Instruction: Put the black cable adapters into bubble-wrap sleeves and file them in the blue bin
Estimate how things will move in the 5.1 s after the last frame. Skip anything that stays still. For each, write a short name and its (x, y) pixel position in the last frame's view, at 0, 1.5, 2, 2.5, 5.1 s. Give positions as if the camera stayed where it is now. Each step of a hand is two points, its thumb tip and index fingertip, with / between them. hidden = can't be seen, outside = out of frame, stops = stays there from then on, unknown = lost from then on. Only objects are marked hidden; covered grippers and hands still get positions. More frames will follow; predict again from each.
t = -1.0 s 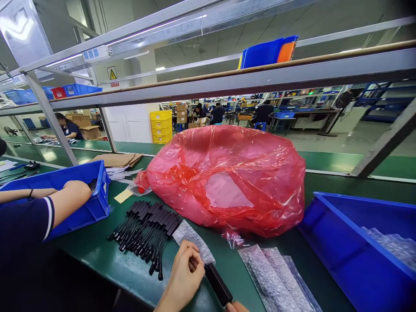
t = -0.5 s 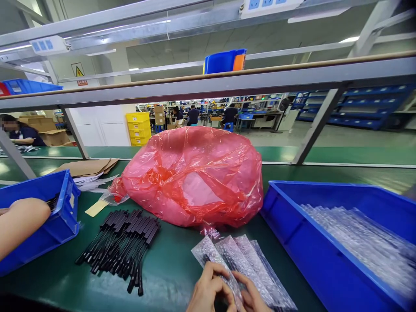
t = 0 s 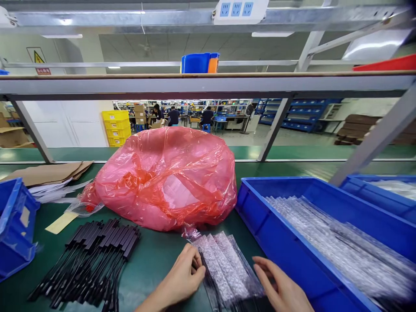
bunch of bubble-wrapped cable adapters: (228, 269) hidden (350, 243) (292, 208) (259, 272)
left hand: (202, 270)/(202, 269) (191, 248)/(191, 243) unknown

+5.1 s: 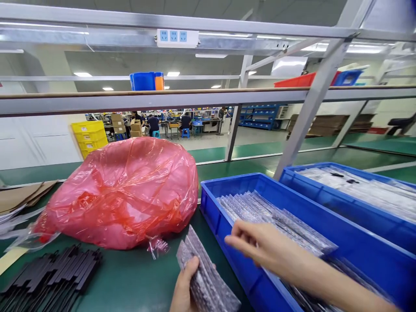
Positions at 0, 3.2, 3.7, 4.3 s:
bunch of bubble-wrapped cable adapters: (205, 277) (192, 279) (323, 250) (325, 185)
left hand: (197, 254)/(202, 256) (189, 276)/(190, 266) (181, 261)/(185, 263) (232, 193)/(228, 202)
right hand: (225, 234)/(237, 246) (201, 294)/(195, 266) (330, 251)/(304, 214) (329, 173)/(312, 178)

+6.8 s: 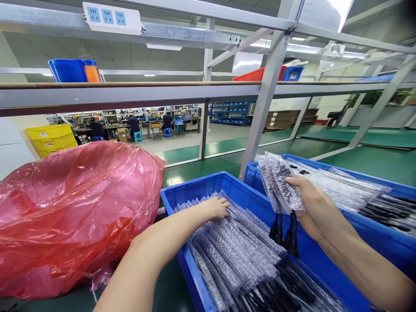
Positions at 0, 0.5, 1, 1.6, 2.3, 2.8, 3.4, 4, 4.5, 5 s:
left hand: (222, 221)/(225, 218) (233, 218)/(235, 211) (212, 254)/(201, 257) (217, 256)/(203, 264) (218, 260)/(204, 268) (207, 259)/(221, 262) (221, 256)/(227, 257) (235, 256)/(242, 256) (249, 247)/(257, 243) (257, 246)/(266, 247)
right hand: (282, 180)/(282, 178) (284, 180)/(283, 176) (286, 179)/(286, 177) (286, 180)/(286, 178) (286, 181)/(287, 178) (286, 181)/(286, 178) (286, 181)/(290, 180) (290, 178)/(293, 178) (292, 178)/(293, 177) (289, 178)/(291, 177)

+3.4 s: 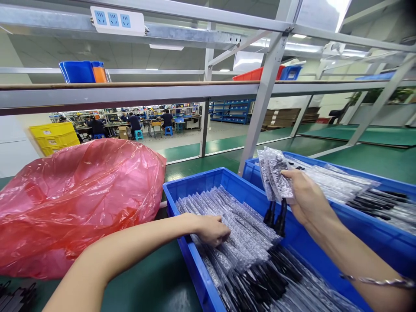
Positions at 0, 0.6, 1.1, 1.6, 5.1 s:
bunch of bubble-wrapped cable adapters: (276, 179) (278, 179) (279, 178) (279, 178) (133, 262)
left hand: (219, 242)/(224, 244) (232, 242)/(238, 243) (244, 235)/(252, 232) (252, 234)/(260, 235) (265, 240)/(261, 234)
right hand: (278, 173)/(282, 172) (281, 171)/(284, 170) (284, 170)/(285, 170) (281, 171)/(283, 170) (249, 224)/(250, 220)

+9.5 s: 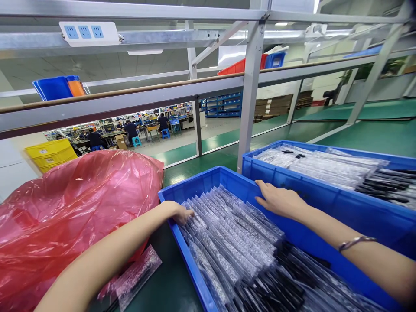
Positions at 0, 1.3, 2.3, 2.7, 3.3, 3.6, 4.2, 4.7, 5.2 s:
left hand: (189, 228)/(190, 223) (209, 216)/(218, 210) (234, 213)/(236, 206) (216, 235)/(218, 241) (211, 261)/(214, 269) (225, 264)/(218, 267) (230, 253)/(241, 250) (242, 247)/(253, 237) (254, 243)/(262, 240)

